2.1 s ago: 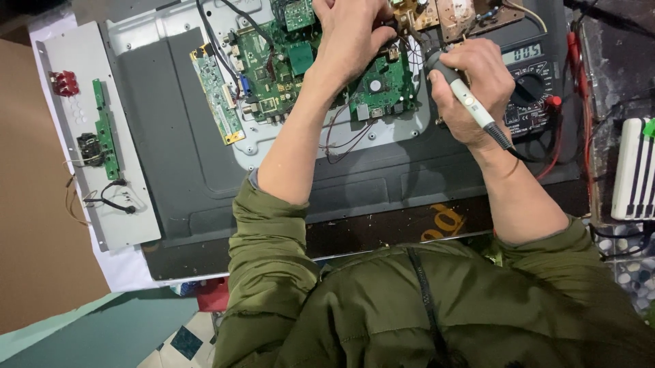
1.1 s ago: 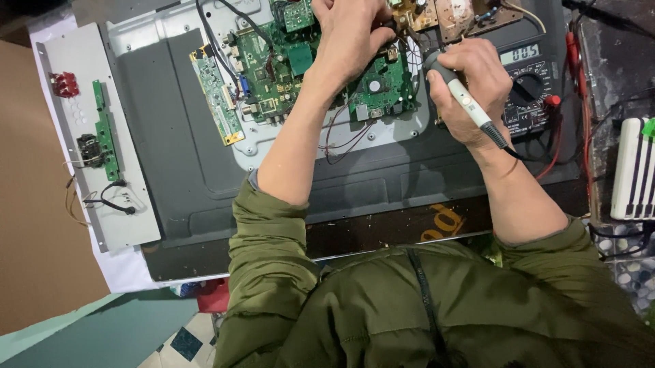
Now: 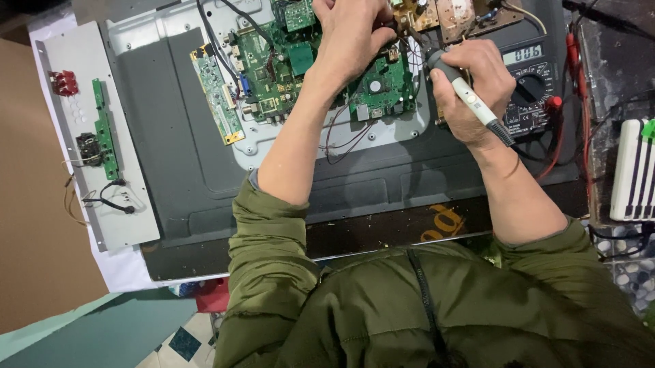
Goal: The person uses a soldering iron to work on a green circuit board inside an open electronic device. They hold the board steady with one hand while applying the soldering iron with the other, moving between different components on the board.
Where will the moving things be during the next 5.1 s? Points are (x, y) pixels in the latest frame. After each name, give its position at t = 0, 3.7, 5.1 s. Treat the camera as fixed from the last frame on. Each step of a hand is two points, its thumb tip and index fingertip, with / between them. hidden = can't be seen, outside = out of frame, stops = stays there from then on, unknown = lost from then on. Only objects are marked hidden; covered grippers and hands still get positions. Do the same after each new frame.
white and grey soldering iron: (464, 91) (499, 33) (471, 28)
left hand: (386, 32)/(374, 29) (356, 39)/(357, 36) (361, 42)/(364, 37)
right hand: (437, 66)/(445, 62) (468, 28)/(498, 25) (443, 30)/(462, 19)

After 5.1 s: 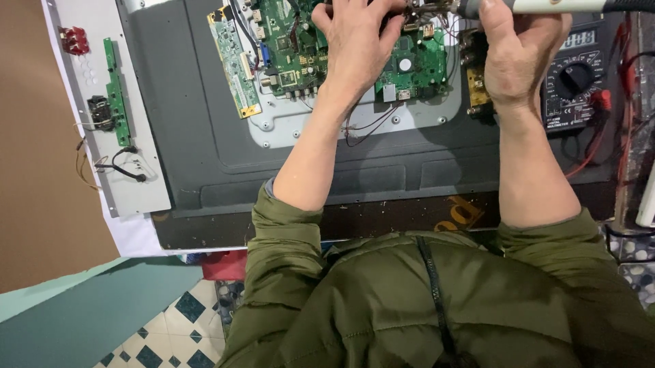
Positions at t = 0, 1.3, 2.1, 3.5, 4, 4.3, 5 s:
white and grey soldering iron: (525, 5) (518, 34) (517, 36) (510, 40) (512, 41) (505, 48) (498, 57)
left hand: (396, 14)/(400, 9) (397, 23)/(400, 3) (390, 25)/outside (394, 26)/(388, 4) stops
right hand: (492, 6)/outside (480, 21)/(490, 16) (480, 23)/(490, 19) (469, 25)/(481, 22) (471, 26)/(483, 22) (465, 30)/(479, 29) (459, 32)/(475, 33)

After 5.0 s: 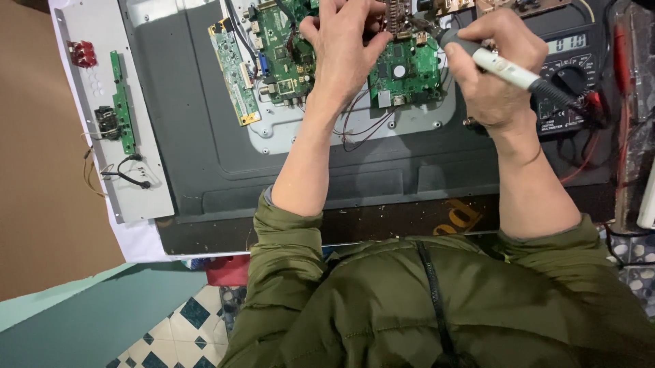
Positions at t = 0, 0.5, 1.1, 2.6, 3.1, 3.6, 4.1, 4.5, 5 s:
white and grey soldering iron: (489, 61) (489, 60) (506, 56) (499, 51) (498, 52) (516, 51) (493, 62) stops
left hand: (387, 33)/(381, 16) (366, 18)/(373, 7) (382, 42)/(374, 46) (379, 33)/(374, 35) (380, 30)/(378, 35) (379, 25)/(378, 34) (375, 30)/(376, 36) stops
right hand: (451, 38)/(466, 39) (450, 39)/(467, 38) (470, 47)/(475, 37) (462, 33)/(473, 32) (460, 33)/(469, 33) (476, 33)/(486, 28) (451, 53)/(459, 47) stops

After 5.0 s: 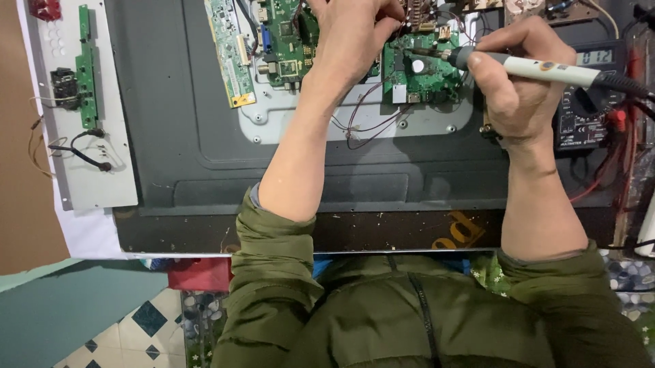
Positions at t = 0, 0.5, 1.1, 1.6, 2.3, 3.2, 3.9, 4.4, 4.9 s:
left hand: (393, 19)/(395, 21) (394, 18)/(395, 23) (391, 18)/(395, 22) (394, 21)/(396, 22) (392, 19)/(395, 21) (406, 31)/(390, 35) (394, 27)/(384, 39) stops

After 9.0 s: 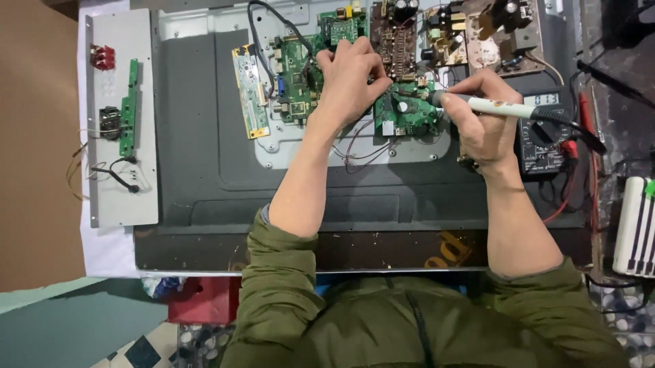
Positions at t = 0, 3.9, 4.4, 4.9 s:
smartphone with purple screen: hidden outside (102, 359) (4, 315)
left hand: (387, 77)/(378, 85) outside unknown

